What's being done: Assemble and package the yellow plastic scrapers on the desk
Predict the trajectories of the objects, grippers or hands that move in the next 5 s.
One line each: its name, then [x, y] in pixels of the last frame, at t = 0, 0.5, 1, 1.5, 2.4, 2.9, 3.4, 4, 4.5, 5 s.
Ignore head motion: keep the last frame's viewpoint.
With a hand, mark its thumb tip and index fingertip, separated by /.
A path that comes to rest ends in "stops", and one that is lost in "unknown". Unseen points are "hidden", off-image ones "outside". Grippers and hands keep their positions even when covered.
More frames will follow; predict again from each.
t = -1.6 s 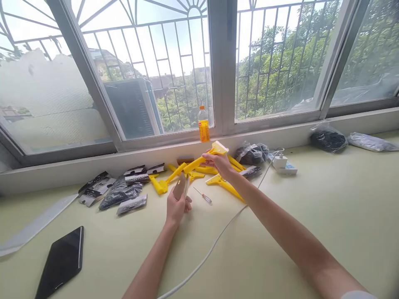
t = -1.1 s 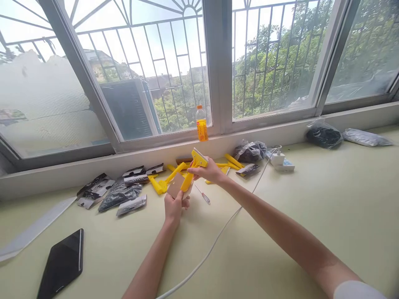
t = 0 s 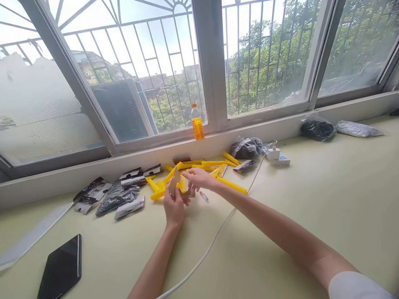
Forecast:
yellow plastic scraper: [178, 187] [180, 185] [176, 188] [190, 159] [221, 157] [226, 157] stops
printed cardboard sleeve: [175, 181] [192, 184] [194, 180] [206, 158] [228, 161] [239, 163] stops
yellow plastic scraper: [228, 182] [228, 182] [228, 182] [228, 182] [228, 182] [225, 184] [232, 176] [208, 162] [195, 171] [189, 176]
printed cardboard sleeve: [130, 208] [130, 208] [130, 208] [130, 208] [130, 208] [130, 208] [134, 202] [158, 191] [166, 190] [164, 193]
left hand: [180, 185]/[177, 182] [184, 186]/[181, 179] [196, 192]/[192, 181] [194, 191]/[190, 182] [196, 191]/[193, 186] [183, 187]/[182, 184] [131, 208]/[128, 199] [151, 195]/[148, 193] [162, 196]/[156, 187] [157, 196]/[150, 186]
right hand: [182, 174]/[187, 181] [186, 163]/[192, 173] [189, 177]/[195, 178] [203, 156]/[205, 158] [229, 159]/[229, 151] [211, 183]/[214, 171] [213, 177]/[214, 165] [197, 152]/[196, 153] [187, 162]/[193, 165] [187, 171]/[192, 170]

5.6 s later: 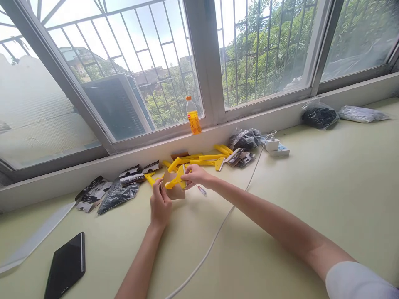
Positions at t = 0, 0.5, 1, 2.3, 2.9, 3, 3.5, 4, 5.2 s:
yellow plastic scraper: [175, 181] [160, 195] [158, 196] hidden hidden hidden hidden hidden hidden
printed cardboard sleeve: [173, 186] [180, 183] [182, 178] hidden [237, 157] stops
printed cardboard sleeve: [180, 154] [180, 154] [180, 154] [180, 154] [180, 154] [180, 154] [180, 154] [177, 151] [162, 186]
left hand: [164, 188]/[163, 179] [185, 188]/[182, 181] [176, 185]/[183, 182] [178, 187]/[182, 187] [178, 186]/[182, 187] [178, 186]/[182, 187] [180, 186]/[184, 187] [178, 185]/[182, 185] [170, 184]/[168, 187]
right hand: [181, 179]/[186, 177] [183, 184]/[182, 189] [181, 179]/[185, 171] unknown

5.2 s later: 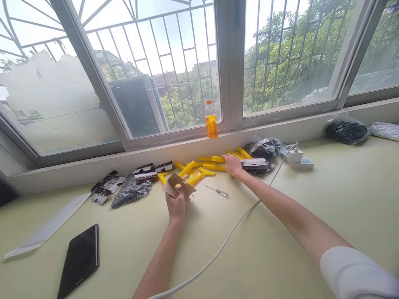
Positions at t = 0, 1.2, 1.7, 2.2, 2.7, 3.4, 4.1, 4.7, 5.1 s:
yellow plastic scraper: [219, 159] [201, 194] [213, 194] [207, 195] [209, 189] [210, 192] [207, 195] [207, 193] [208, 189]
printed cardboard sleeve: [180, 186] [190, 183] [206, 184] [202, 196] [197, 193] [199, 200] [194, 200] [195, 194] [198, 189]
left hand: [185, 185]/[182, 187] [190, 192]/[184, 180] [207, 194]/[202, 179] [201, 192]/[199, 187] [197, 189]/[194, 184] [201, 194]/[196, 195] [190, 187]/[188, 192] [177, 182]/[178, 184] [181, 181]/[184, 180]
right hand: [228, 163]/[222, 159] [210, 204]/[206, 201] [211, 198]/[210, 196] [208, 198]/[205, 196] [222, 175]/[220, 181] [218, 178]/[220, 182] [216, 182]/[217, 184] [217, 182]/[218, 183] [219, 182]/[220, 182]

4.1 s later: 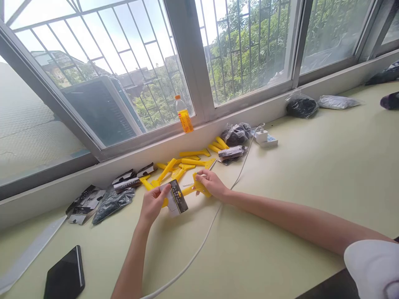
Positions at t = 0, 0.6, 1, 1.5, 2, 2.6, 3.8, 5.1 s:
yellow plastic scraper: [188, 190] [188, 188] [188, 184] [173, 191] [171, 191] [165, 194] [233, 149] [233, 149]
printed cardboard sleeve: [174, 198] [176, 191] [176, 186] [192, 191] [192, 190] [187, 188] [232, 165] [232, 165]
left hand: [170, 186]/[171, 191] [156, 184]/[160, 185] [160, 182]/[165, 180] [183, 186]/[179, 182] [187, 186]/[185, 181] [184, 186]/[179, 182] [172, 183]/[177, 185] [132, 189]/[126, 185]
right hand: [196, 176]/[197, 177] [198, 175]/[199, 176] [200, 175]/[201, 175] [192, 181]/[192, 184] [191, 181]/[190, 189] [184, 189]/[187, 193] [213, 152]/[210, 153] [201, 174]/[201, 170]

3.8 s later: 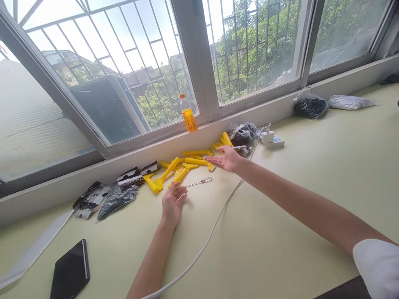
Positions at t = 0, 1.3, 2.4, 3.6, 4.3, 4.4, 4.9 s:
yellow plastic scraper: [199, 162] [198, 169] [199, 173] [191, 179] [196, 180] [196, 178] [191, 173]
printed cardboard sleeve: [130, 181] [136, 181] [130, 180] [177, 172] [187, 175] [194, 173] [196, 178]
left hand: [175, 182]/[180, 184] [135, 186]/[130, 183] [123, 186]/[121, 187] [174, 176]/[175, 172] [184, 179]/[188, 177] [189, 180]/[189, 181] [189, 176]/[184, 178]
right hand: [217, 151]/[214, 153] [204, 174]/[204, 170] [201, 184]/[198, 180] [196, 190]/[199, 191] [202, 174]/[197, 174] [202, 172]/[199, 174] [202, 167]/[205, 163]

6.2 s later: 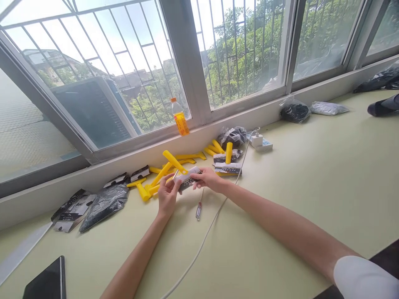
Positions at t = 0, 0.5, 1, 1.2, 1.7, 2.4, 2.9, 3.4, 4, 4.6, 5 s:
yellow plastic scraper: [178, 164] [213, 150] stops
printed cardboard sleeve: [189, 179] [223, 146] [222, 149] stops
yellow plastic scraper: [177, 178] [177, 178] [177, 178] [177, 178] [169, 183] [169, 181] [167, 185] [169, 190] [174, 176] [171, 181] [172, 180]
printed cardboard sleeve: [140, 174] [140, 174] [140, 174] [140, 174] [140, 174] [148, 167] [148, 172] [149, 179] [150, 178] [148, 176] [151, 173]
left hand: [180, 180]/[175, 176] [177, 178]/[175, 178] [176, 180]/[173, 179] [163, 176]/[162, 178] [127, 195]/[120, 190] [154, 167]/[134, 168] [150, 172]/[139, 172] [155, 192]/[146, 186] [155, 187]/[141, 183] [146, 184]/[143, 184] [153, 179]/[143, 178]
right hand: [189, 175]/[190, 175] [223, 145]/[227, 144] [220, 134]/[230, 122] [201, 150]/[199, 142] [187, 185]/[181, 181] [185, 186]/[185, 183] [184, 186]/[186, 187] [179, 192]/[181, 189] [185, 181]/[188, 180] [184, 184]/[187, 183] [183, 185]/[186, 183]

